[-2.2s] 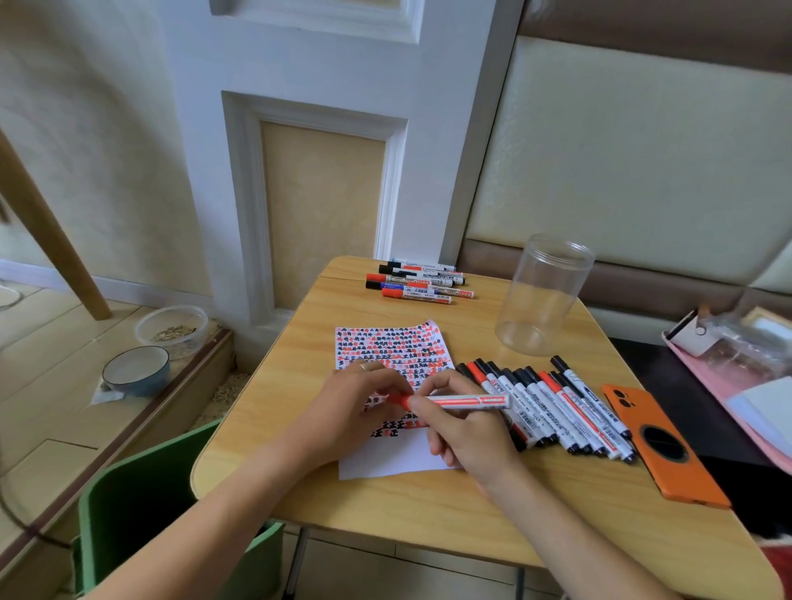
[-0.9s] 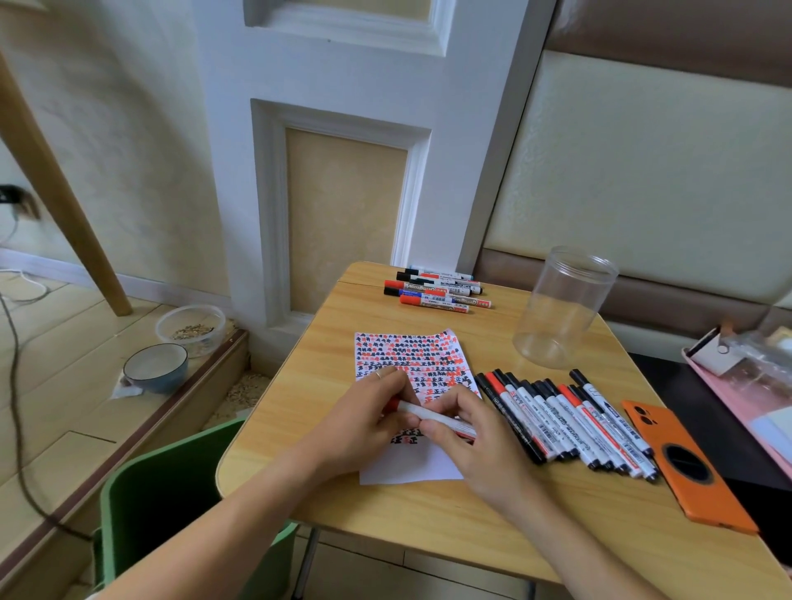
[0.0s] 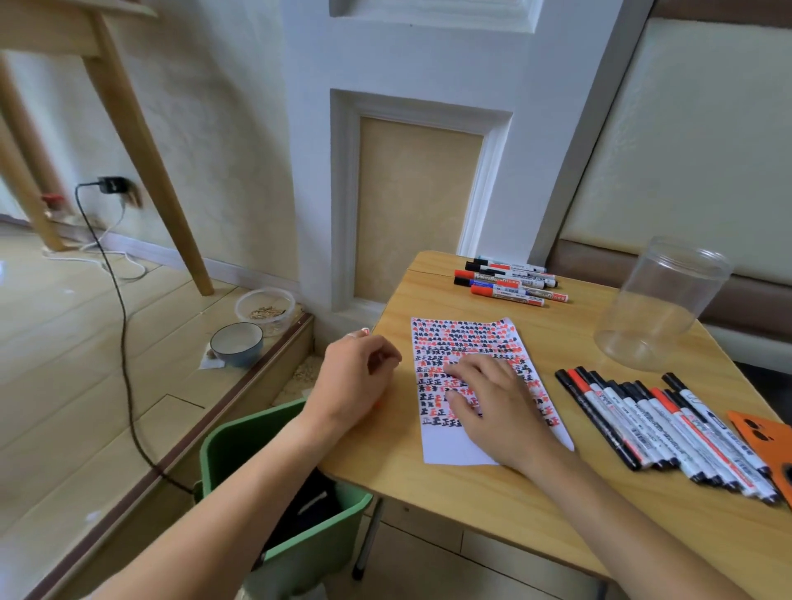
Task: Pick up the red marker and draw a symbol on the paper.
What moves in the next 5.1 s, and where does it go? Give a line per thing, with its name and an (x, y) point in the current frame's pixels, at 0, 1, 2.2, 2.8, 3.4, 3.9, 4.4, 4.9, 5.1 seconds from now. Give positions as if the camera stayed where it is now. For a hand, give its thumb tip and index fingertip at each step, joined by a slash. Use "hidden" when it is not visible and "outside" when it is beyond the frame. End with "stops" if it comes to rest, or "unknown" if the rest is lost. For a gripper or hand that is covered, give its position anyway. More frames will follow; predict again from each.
red marker with white printed barrel: (509, 296) (509, 296) (509, 296) (502, 301) (511, 338) (510, 398) (510, 396) (529, 404) (529, 404)
red marker cap: (481, 291) (481, 291) (481, 291) (485, 298) (489, 328) (501, 394) (506, 392) (472, 359) (494, 359)
left hand: (391, 360)/(399, 358) (268, 419)/(268, 411) (466, 353)/(473, 334) (465, 349)/(472, 328) (442, 358)/(450, 336) (504, 386)/(484, 401) (500, 381)/(487, 401) (479, 362)/(480, 356) (501, 365)/(500, 356)
right hand: (451, 387)/(446, 365) (421, 379)/(420, 363) (520, 343)/(512, 336) (501, 296)/(502, 283) (506, 340)/(506, 340) (508, 402)/(512, 403) (498, 398)/(505, 394) (514, 397)/(520, 378) (516, 399)/(518, 387)

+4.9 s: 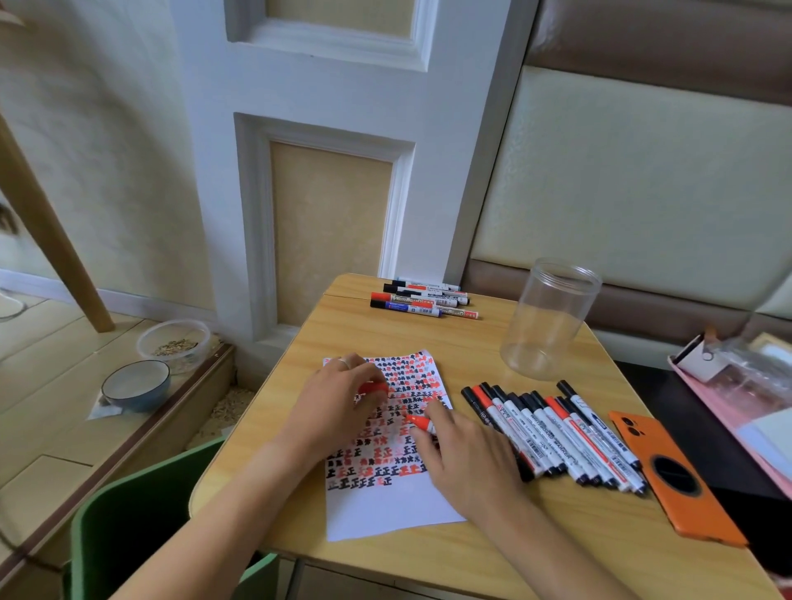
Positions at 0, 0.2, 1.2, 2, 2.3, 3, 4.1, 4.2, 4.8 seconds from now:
red marker with white printed barrel: (432, 427) (432, 427) (454, 405) (452, 436) (456, 431) (449, 438) (454, 435) (453, 436) (448, 440)
red marker cap: (372, 387) (394, 386) (412, 400) stops
left hand: (385, 388)/(387, 381) (407, 389)/(407, 380) (372, 414)/(369, 376) (396, 427)/(383, 376) (397, 430)/(383, 376) stops
right hand: (416, 422)/(424, 401) (417, 423)/(423, 410) (451, 409)/(445, 399) (415, 423)/(414, 416) (414, 428)/(429, 439) (407, 439)/(425, 449) stops

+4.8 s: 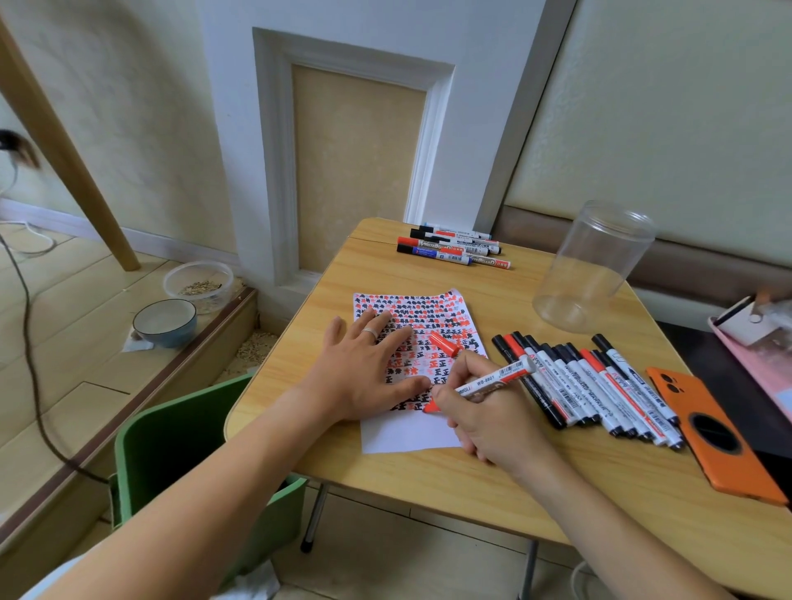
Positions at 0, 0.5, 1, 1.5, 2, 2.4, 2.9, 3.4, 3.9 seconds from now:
red marker with white printed barrel: (480, 385) (485, 380) (506, 365) (518, 365) (510, 363) (493, 362) (456, 358) (454, 359) (447, 369)
red marker cap: (444, 344) (444, 344) (444, 344) (431, 354) (453, 367) (437, 365) (411, 351) stops
left hand: (427, 375)/(411, 321) (428, 375)/(412, 322) (432, 356)/(439, 308) (438, 360)/(443, 349) (452, 372)/(456, 360) (458, 369)/(453, 361) (456, 375)/(453, 349) (448, 364)/(446, 357) (439, 363)/(434, 330)
right hand: (439, 385)/(457, 394) (446, 386)/(462, 395) (459, 357)/(469, 374) (470, 352)/(479, 370) (462, 353)/(475, 368) (482, 340)/(471, 363) (466, 352)/(466, 362) (458, 361)/(461, 361) (448, 372)/(442, 362)

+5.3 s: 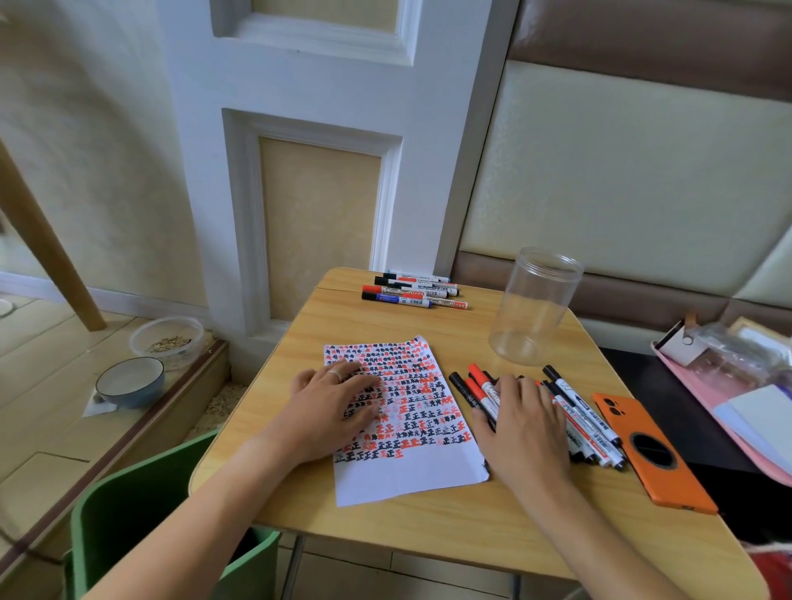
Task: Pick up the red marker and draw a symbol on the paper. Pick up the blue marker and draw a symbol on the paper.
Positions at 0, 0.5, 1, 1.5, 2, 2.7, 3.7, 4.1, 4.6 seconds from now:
red marker with white printed barrel: (488, 390) (496, 409) stops
blue and white marker: (396, 299) (396, 299) (396, 299) (393, 301) (388, 310) (407, 410) (418, 418) stops
black marker cap: (369, 296) (369, 296) (369, 296) (368, 297) (360, 308) hidden (368, 390) (376, 381) (378, 385)
left hand: (377, 404)/(380, 374) (374, 389)/(377, 370) (364, 363)/(365, 346) (363, 362)/(365, 343) (358, 351)/(355, 331) (397, 392)/(386, 417) (382, 390)/(375, 397) (389, 382)/(385, 374) (381, 389)/(373, 356)
right hand: (479, 412)/(502, 398) (408, 424)/(408, 419) (409, 325)/(406, 330) (404, 300)/(403, 293) (398, 311)/(395, 307) (402, 412)/(403, 407) (399, 415)/(414, 412) (405, 413)/(414, 413) (409, 412)/(415, 408)

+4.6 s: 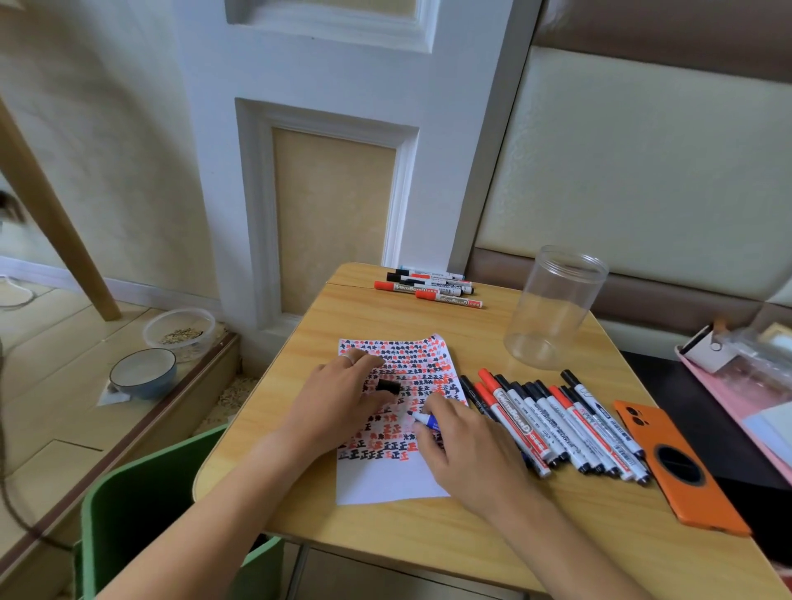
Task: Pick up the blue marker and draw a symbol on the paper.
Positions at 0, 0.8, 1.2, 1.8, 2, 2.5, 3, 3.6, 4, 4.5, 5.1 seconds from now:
blue and white marker: (433, 423) (471, 404) (473, 425) (469, 425) (470, 426) (471, 425) (467, 426) (471, 424) (479, 418) (491, 418) (473, 419)
black marker cap: (389, 386) (387, 386) (387, 386) (387, 386) (387, 386) (387, 386) (387, 386) (387, 386) (387, 387) (402, 402) (407, 417)
left hand: (392, 390)/(384, 355) (382, 406)/(367, 358) (393, 423)/(365, 360) (392, 423)/(370, 362) (391, 423)/(370, 363) (391, 423)/(371, 362) (391, 422)/(371, 363) (391, 422)/(370, 360) (382, 384)/(398, 356) (393, 405)/(411, 402) (425, 421)/(429, 417)
right hand: (420, 417)/(426, 412) (426, 406)/(431, 411) (429, 423)/(443, 436) (423, 429)/(437, 440) (424, 429)/(437, 440) (426, 429)/(438, 441) (422, 428)/(436, 441) (426, 434)/(440, 442) (431, 426)/(442, 438) (439, 403)/(452, 414) (429, 411)/(439, 415)

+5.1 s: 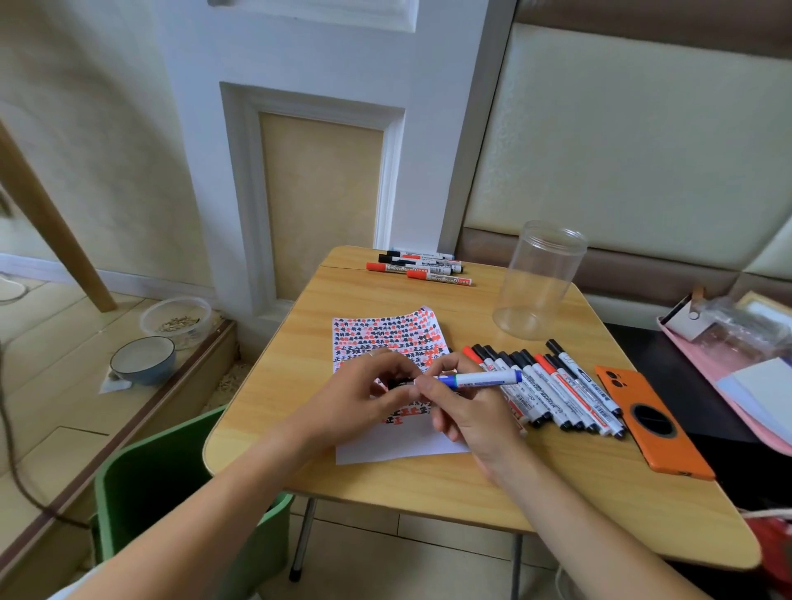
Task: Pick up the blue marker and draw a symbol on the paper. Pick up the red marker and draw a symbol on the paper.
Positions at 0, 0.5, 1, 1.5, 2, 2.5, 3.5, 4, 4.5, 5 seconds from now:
blue and white marker: (460, 381) (409, 377) (415, 383) (406, 388) (301, 317) (202, 424) hidden hidden hidden hidden
black marker cap: (400, 384) (363, 368) (366, 374) (359, 380) hidden hidden hidden hidden hidden hidden
slim white marker with orange-red cap: (439, 277) (439, 277) (439, 277) (439, 277) (439, 277) (439, 277) (439, 277) (433, 275) (433, 282) (408, 346)
left hand: (417, 387)/(420, 383) (400, 379)/(395, 366) (407, 382)/(402, 379) (396, 393)/(393, 378) (296, 327)/(294, 324) (193, 435)/(180, 435) (359, 348)/(369, 326) (362, 345)/(368, 328) (362, 347)/(369, 331) (357, 346)/(363, 319)
right hand: (420, 376)/(429, 381) (434, 377)/(428, 382) (419, 383)/(425, 385) (406, 390)/(415, 393) (370, 365)/(371, 335) (356, 375)/(355, 350) (372, 341)/(371, 331) (427, 285)/(427, 264) (427, 280)/(425, 274) (398, 346)/(396, 337)

